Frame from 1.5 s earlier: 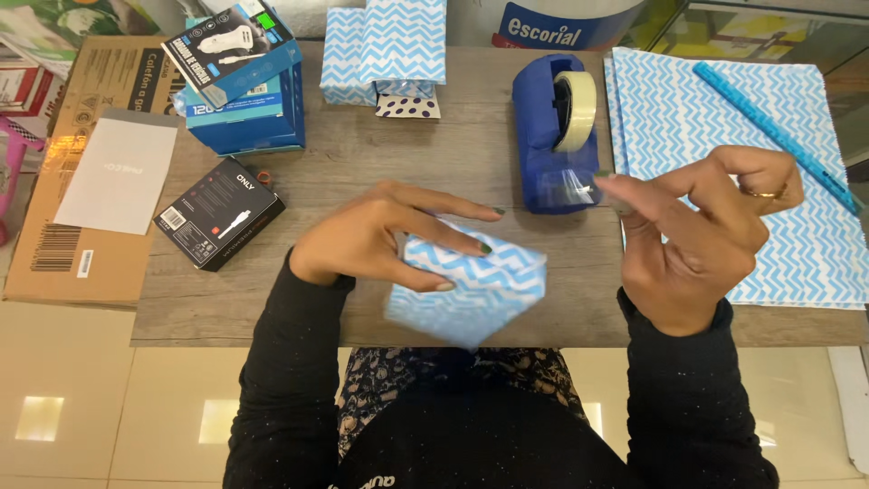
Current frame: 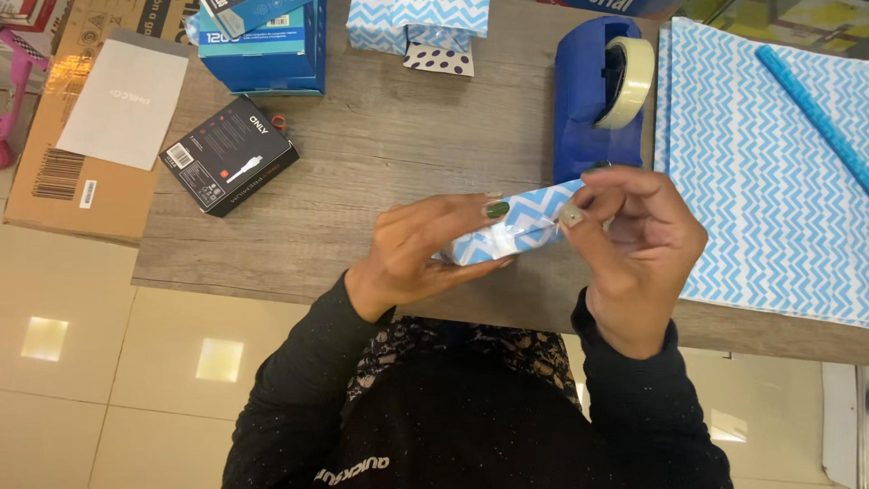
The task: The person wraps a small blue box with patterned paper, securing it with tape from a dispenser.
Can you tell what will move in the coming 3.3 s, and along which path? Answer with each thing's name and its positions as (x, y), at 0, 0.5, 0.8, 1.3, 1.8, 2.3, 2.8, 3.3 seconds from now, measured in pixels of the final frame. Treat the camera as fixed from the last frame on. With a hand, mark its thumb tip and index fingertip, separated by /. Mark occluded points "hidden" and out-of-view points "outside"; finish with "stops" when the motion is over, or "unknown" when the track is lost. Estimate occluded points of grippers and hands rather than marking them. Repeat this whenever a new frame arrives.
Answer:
box wrapped in blue zigzag paper: (509, 227) (519, 229) (523, 240) (523, 241) (515, 242) (508, 227) (532, 135) (494, 149)
left hand: (511, 257)/(488, 218) (509, 262)/(497, 242) (508, 266)/(500, 250) (507, 273)/(499, 257) (505, 272)/(496, 251) (486, 256)/(478, 201) (509, 217)/(515, 152) (458, 164)/(430, 112)
right hand: (565, 209)/(585, 182) (566, 211)/(604, 179) (559, 222)/(584, 175) (539, 230)/(578, 159) (583, 214)/(563, 166) (688, 223)/(651, 233) (481, 210)/(526, 153) (515, 206)/(531, 164)

